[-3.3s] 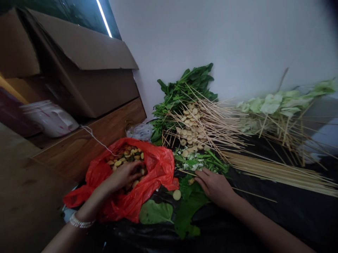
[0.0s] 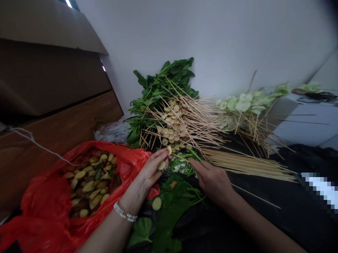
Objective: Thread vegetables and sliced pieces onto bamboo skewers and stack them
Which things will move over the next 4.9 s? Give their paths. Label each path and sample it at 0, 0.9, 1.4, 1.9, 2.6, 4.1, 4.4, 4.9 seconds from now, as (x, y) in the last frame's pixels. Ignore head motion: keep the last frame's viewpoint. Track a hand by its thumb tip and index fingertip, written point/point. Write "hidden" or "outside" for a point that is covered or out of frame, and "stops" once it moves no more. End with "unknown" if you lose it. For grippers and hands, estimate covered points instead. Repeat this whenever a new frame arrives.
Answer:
bamboo skewer: (226, 181) (223, 183) (223, 186) (220, 186) (218, 187) (218, 185) (220, 186) (222, 184)
half-round potato slice: (170, 150) (171, 151) (172, 151) (173, 152) (174, 153) (185, 159) stops
oval potato slice: (162, 166) (164, 167) hidden hidden hidden (168, 161) (171, 155) (170, 152)
left hand: (170, 152)/(168, 150) (173, 153)/(172, 151) (174, 152)/(173, 161) (176, 154)/(176, 163) (176, 155)/(173, 168) (168, 165)/(169, 149) (170, 155)/(172, 149) (168, 153)/(169, 147)
right hand: (199, 169)/(188, 160) (198, 170)/(186, 161) (196, 171)/(186, 162) (193, 168)/(185, 168) (194, 171)/(185, 166) (194, 167)/(188, 166) (194, 167)/(189, 167) (195, 168)/(187, 163)

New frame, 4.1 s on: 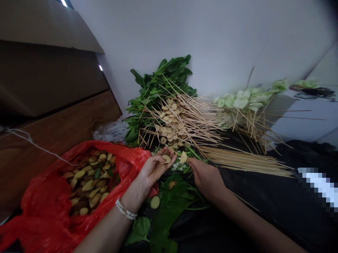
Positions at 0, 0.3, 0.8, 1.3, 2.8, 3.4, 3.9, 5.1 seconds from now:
bamboo skewer: (215, 182) (217, 182) (219, 181) (220, 180) (219, 184) (216, 184) (214, 185) (221, 187)
half-round potato slice: (183, 157) (183, 158) (184, 158) (183, 158) (183, 161) (183, 161) (181, 161) (179, 163)
oval potato slice: (166, 159) (169, 154) (168, 150) (167, 149) (170, 153) (172, 154) (171, 154) (170, 157)
left hand: (166, 163)/(167, 147) (168, 153)/(170, 147) (166, 152)/(167, 145) (165, 152)/(164, 147) (174, 152)/(172, 157) (176, 154)/(175, 159) (172, 151)/(171, 162) (172, 151)/(167, 163)
right hand: (192, 165)/(186, 164) (191, 165)/(187, 164) (192, 165)/(185, 161) (193, 166)/(185, 160) (193, 169)/(184, 163) (193, 170)/(182, 166) (189, 167)/(182, 167) (192, 171)/(186, 173)

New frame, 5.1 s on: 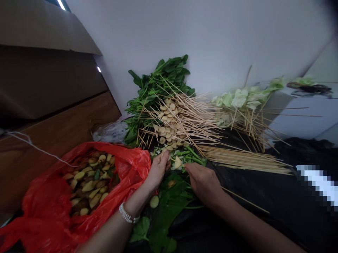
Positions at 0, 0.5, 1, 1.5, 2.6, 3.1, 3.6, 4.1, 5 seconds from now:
bamboo skewer: (219, 186) (212, 183) (212, 179) (213, 177) (213, 177) (213, 177) (214, 177) (215, 178) (218, 179)
half-round potato slice: (177, 162) (177, 161) (179, 157) (182, 155) (181, 157) stops
oval potato slice: (168, 157) (172, 158) (172, 153) (175, 152) (174, 154) stops
small potato slice: hidden hidden hidden (167, 156) (168, 150) (166, 149) stops
left hand: (170, 150)/(166, 163) (174, 152)/(172, 167) (175, 154)/(174, 163) (169, 161)/(169, 148) (167, 154)/(168, 147) (167, 153)/(167, 146) (163, 151)/(163, 146) (164, 151)/(162, 146) (167, 151)/(166, 150)
right hand: (190, 170)/(185, 172) (185, 168)/(180, 169) (190, 165)/(183, 163) (191, 163)/(186, 162) (191, 164)/(185, 163) (190, 164)/(185, 163) (191, 165)/(185, 163) (191, 165)/(185, 163) (194, 167)/(186, 163)

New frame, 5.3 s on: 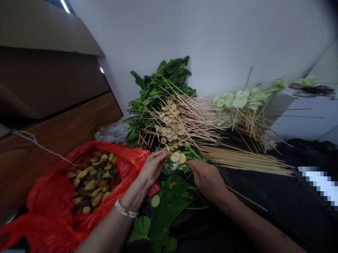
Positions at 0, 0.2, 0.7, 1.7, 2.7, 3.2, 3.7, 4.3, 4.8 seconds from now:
half-round potato slice: (183, 158) (182, 159) (182, 160) (188, 158) (186, 164) (185, 165) (184, 166) (183, 168) (182, 169)
left hand: (169, 152)/(168, 151) (171, 152)/(169, 152) (172, 153)/(170, 153) (178, 157)/(176, 152) outside outside outside/(182, 243) (101, 204)/(110, 197) (103, 192)/(104, 191)
right hand: (193, 167)/(187, 169) (193, 167)/(188, 171) (192, 167)/(188, 172) (194, 159)/(190, 162) (194, 167)/(189, 165) (192, 169)/(188, 166) (192, 170)/(187, 166) (190, 171)/(185, 167) (189, 172)/(184, 168)

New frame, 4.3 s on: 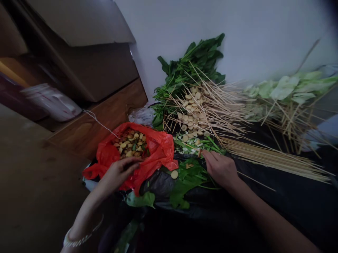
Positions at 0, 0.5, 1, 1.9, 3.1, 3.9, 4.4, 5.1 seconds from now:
bamboo skewer: (230, 168) (230, 168) (229, 168) (225, 167) (224, 162) (225, 161) (224, 162) (228, 164)
round potato slice: hidden hidden hidden (138, 146) (182, 151) (176, 144) (172, 141) (176, 139)
left hand: (139, 165)/(143, 163) (137, 159)/(137, 158) (137, 156)/(137, 155) (144, 146)/(143, 147) (183, 150)/(180, 148) (142, 136)/(138, 131) (171, 141)/(173, 136) (176, 139)/(176, 134)

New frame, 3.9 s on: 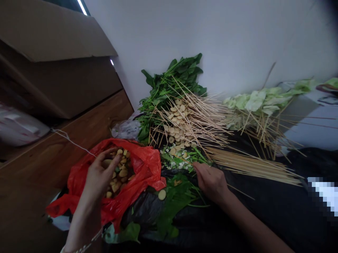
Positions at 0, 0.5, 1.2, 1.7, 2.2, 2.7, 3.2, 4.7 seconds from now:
bamboo skewer: (213, 177) (211, 178) (216, 181) (216, 181) (217, 183) (217, 187) (213, 189) (204, 191)
round potato slice: (162, 162) (159, 158) (163, 155) (162, 155) (163, 156) (166, 158) (164, 163) hidden
left hand: (124, 156)/(120, 150) (158, 159)/(159, 153) (163, 156)/(162, 150) (162, 155)/(161, 152) (161, 157)/(163, 152) (169, 157)/(166, 156) (163, 155)/(168, 167) (175, 162)/(176, 175)
right hand: (197, 169)/(192, 165) (198, 172)/(191, 165) (200, 173)/(188, 165) (199, 173)/(188, 165) (197, 174)/(187, 166) (198, 177)/(187, 168) (192, 180)/(182, 171) (191, 182)/(183, 180)

